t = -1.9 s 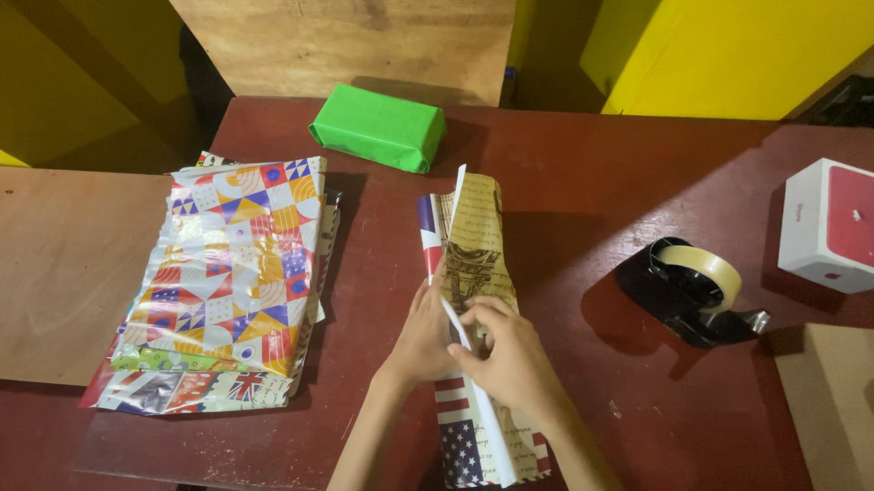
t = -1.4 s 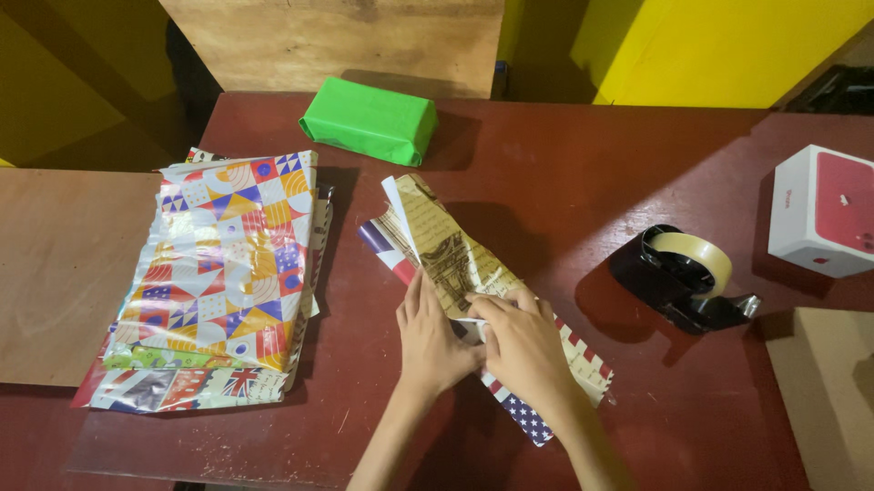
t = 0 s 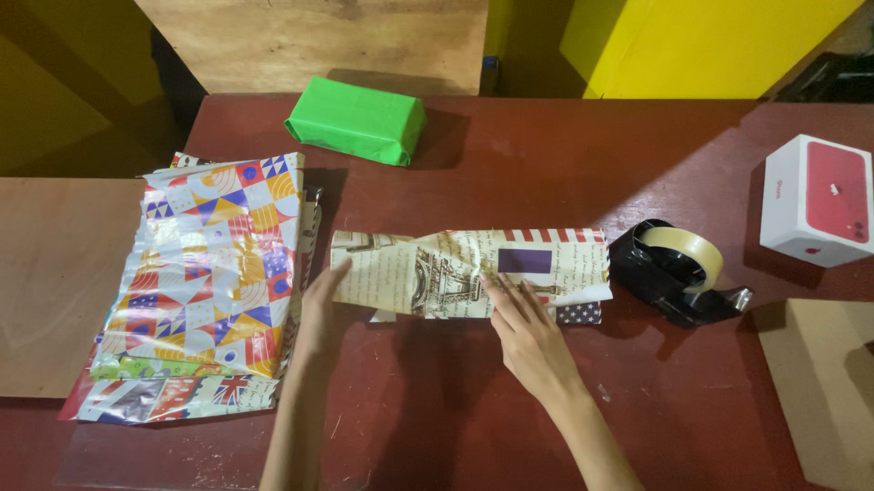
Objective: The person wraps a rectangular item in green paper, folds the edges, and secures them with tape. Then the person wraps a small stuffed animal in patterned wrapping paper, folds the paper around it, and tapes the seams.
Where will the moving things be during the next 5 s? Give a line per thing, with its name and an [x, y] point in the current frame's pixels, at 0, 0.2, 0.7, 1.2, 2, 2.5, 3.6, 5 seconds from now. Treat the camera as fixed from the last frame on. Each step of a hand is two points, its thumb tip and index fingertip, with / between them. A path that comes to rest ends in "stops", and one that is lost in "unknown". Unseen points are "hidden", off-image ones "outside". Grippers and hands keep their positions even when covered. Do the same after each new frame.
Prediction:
flag and landmark wrapping paper: [468, 276] [467, 274] [470, 279] [464, 270] [467, 272] [470, 267] [462, 265] [455, 232]
left hand: [342, 264]/[361, 263] [360, 255]/[366, 261] [381, 291]/[370, 269] [390, 294]/[327, 256] [427, 320]/[471, 282] [453, 319]/[468, 283] [465, 323]/[472, 278] [450, 281]/[474, 252]
right hand: [506, 320]/[497, 309] [509, 316]/[494, 300] [489, 300]/[482, 279] [479, 286]/[467, 258] [508, 257]/[506, 243] [459, 263]/[471, 218] [484, 273]/[496, 228] [715, 307]/[757, 275]

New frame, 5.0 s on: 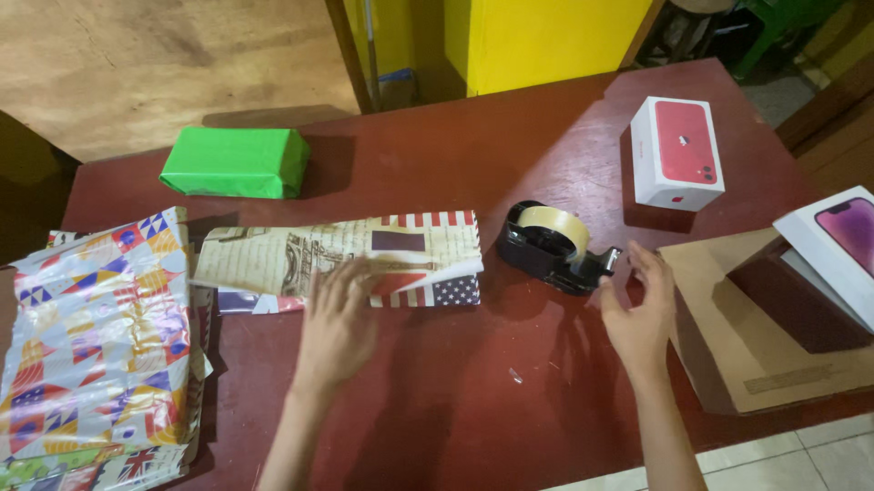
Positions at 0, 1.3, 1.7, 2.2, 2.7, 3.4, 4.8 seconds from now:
flag and landmark wrapping paper: [341, 262] [363, 269] stops
left hand: [359, 308]/[374, 275] [590, 308]/[573, 212] [598, 307]/[577, 207] [604, 302]/[588, 210] [590, 306]/[581, 215] [605, 310]/[583, 221] [610, 277]/[604, 254]
right hand: [605, 280]/[631, 243] [591, 275]/[593, 286] [605, 276]/[602, 283] [617, 298]/[609, 301] [613, 311]/[607, 317] [635, 307]/[640, 288] [615, 288]/[602, 289]

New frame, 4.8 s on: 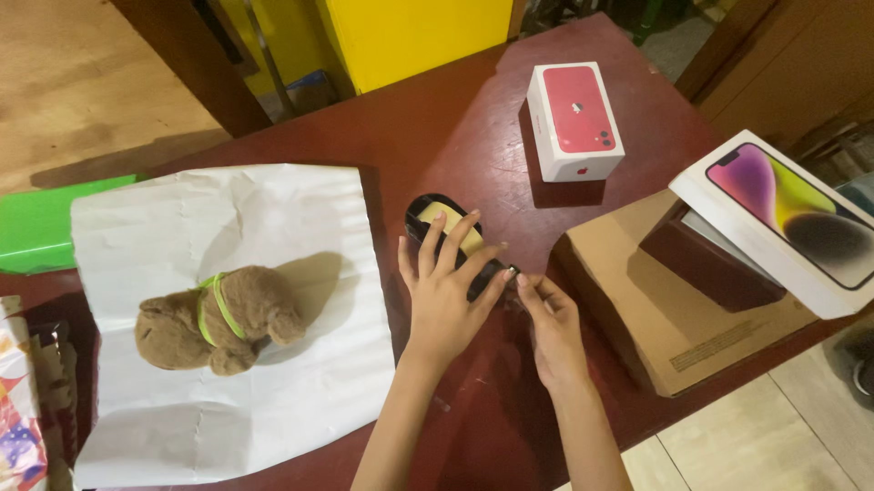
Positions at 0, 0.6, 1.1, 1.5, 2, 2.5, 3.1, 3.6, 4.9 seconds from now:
flag and landmark wrapping paper: [229, 325] [229, 325] [229, 325] [229, 325] [229, 325] [229, 325] [222, 297] [224, 327] [218, 305]
strip of clear tape: hidden hidden [509, 279] [556, 293] [409, 250] hidden hidden hidden hidden
left hand: [508, 275]/[499, 252] [507, 277]/[502, 253] [508, 276]/[502, 254] [512, 274]/[504, 248] [307, 237]/[295, 203] [150, 256]/[107, 229] [155, 260]/[152, 246] [103, 314]/[70, 263] [218, 316]/[220, 297]
right hand: [523, 282]/[512, 285] [518, 280]/[507, 284] [516, 282]/[506, 286] [548, 291]/[546, 287] [410, 274]/[413, 245] [251, 287]/[250, 209] [241, 277]/[247, 177] [264, 277]/[195, 270] [252, 278]/[198, 211]

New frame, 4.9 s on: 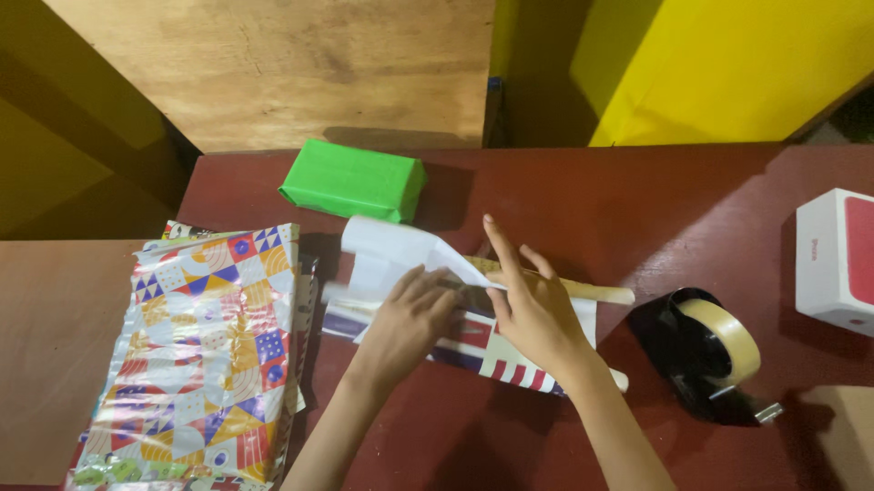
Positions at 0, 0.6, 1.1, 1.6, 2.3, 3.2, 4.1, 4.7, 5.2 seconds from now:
flag and landmark wrapping paper: [471, 314] [466, 304] [475, 349] [466, 345] [451, 345] [458, 351] [470, 306] stops
left hand: [446, 315]/[456, 299] [439, 305]/[446, 281] [417, 377]/[411, 318] [435, 354]/[453, 305] [428, 459]/[457, 437] [414, 455]/[444, 422] [464, 298]/[453, 284] [448, 312]/[454, 293] [479, 339]/[469, 314]
right hand: [488, 292]/[488, 223] [481, 307]/[479, 233] [499, 277]/[505, 212] [496, 276]/[500, 212] [479, 318]/[485, 241] [470, 312]/[493, 240] [494, 280]/[499, 209] [497, 290]/[488, 226] [488, 320]/[468, 271]

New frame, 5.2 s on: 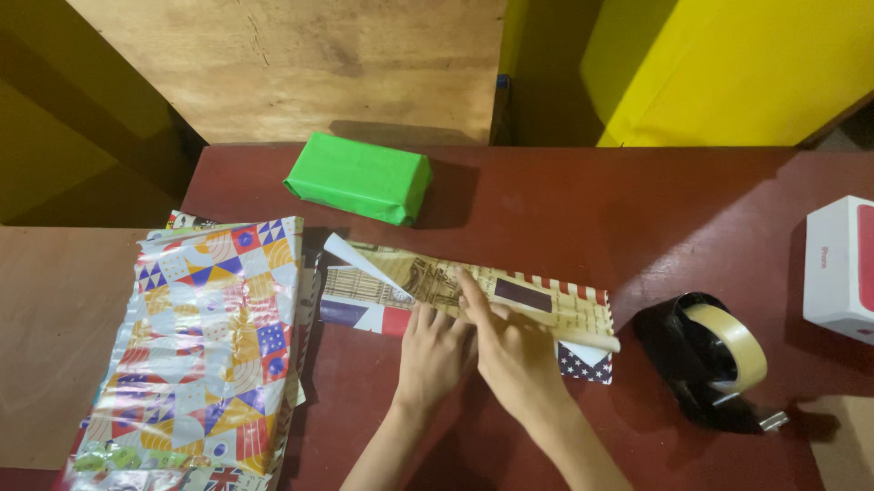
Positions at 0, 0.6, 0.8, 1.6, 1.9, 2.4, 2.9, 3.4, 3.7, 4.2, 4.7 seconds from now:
strip of clear tape: hidden hidden hidden hidden [454, 340] [476, 339] [477, 337] [484, 335] [489, 330] [480, 327] [487, 323]
left hand: [478, 336]/[468, 311] [470, 335]/[450, 299] [470, 351]/[438, 294] [447, 344]/[442, 313] [457, 342]/[434, 313] [462, 339]/[424, 300] [461, 339]/[426, 310] [462, 336]/[425, 307] [453, 327]/[424, 307] [445, 309]/[422, 305] [442, 309]/[348, 323]
right hand: [487, 317]/[468, 268] [483, 343]/[465, 316] [489, 332]/[468, 312] [439, 353]/[442, 345] [453, 358]/[457, 356] [482, 347]/[484, 345] [488, 343]/[491, 330] [498, 342]/[489, 333] [500, 327]/[497, 314] [489, 326]/[515, 283] [492, 322]/[514, 285]

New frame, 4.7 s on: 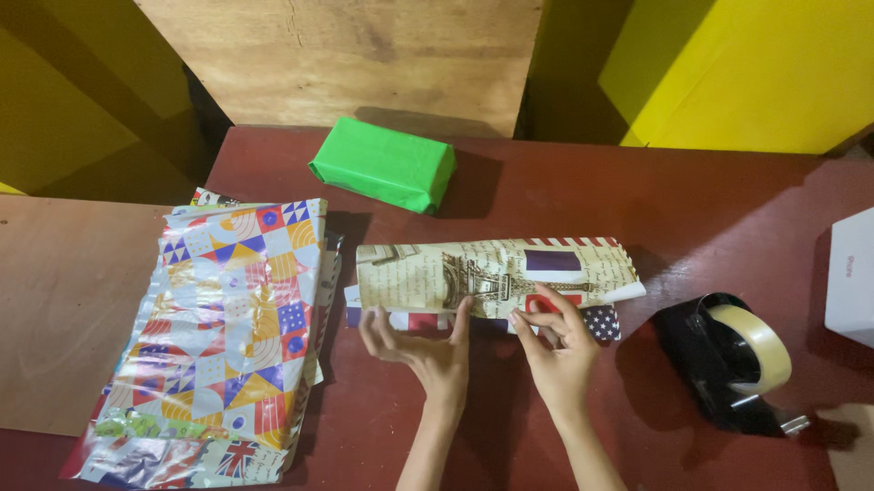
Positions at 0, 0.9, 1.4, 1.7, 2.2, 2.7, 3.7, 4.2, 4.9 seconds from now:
strip of clear tape: [513, 319] [499, 386] [539, 402] [539, 400] stops
left hand: [468, 303]/[377, 309] [447, 316]/[466, 264] [463, 313]/[466, 265] [445, 330]/[471, 275] [454, 317]/[469, 288] [472, 312]/[469, 283] [444, 313]/[446, 306] [459, 323]/[481, 292] [391, 284]/[318, 252]
right hand: [516, 320]/[541, 284] [512, 399]/[513, 347] [537, 408]/[552, 349] [529, 357]/[535, 317] [522, 326]/[517, 321] [593, 302]/[615, 310] [612, 310]/[618, 303] [587, 306]/[591, 291] [512, 320]/[493, 289]

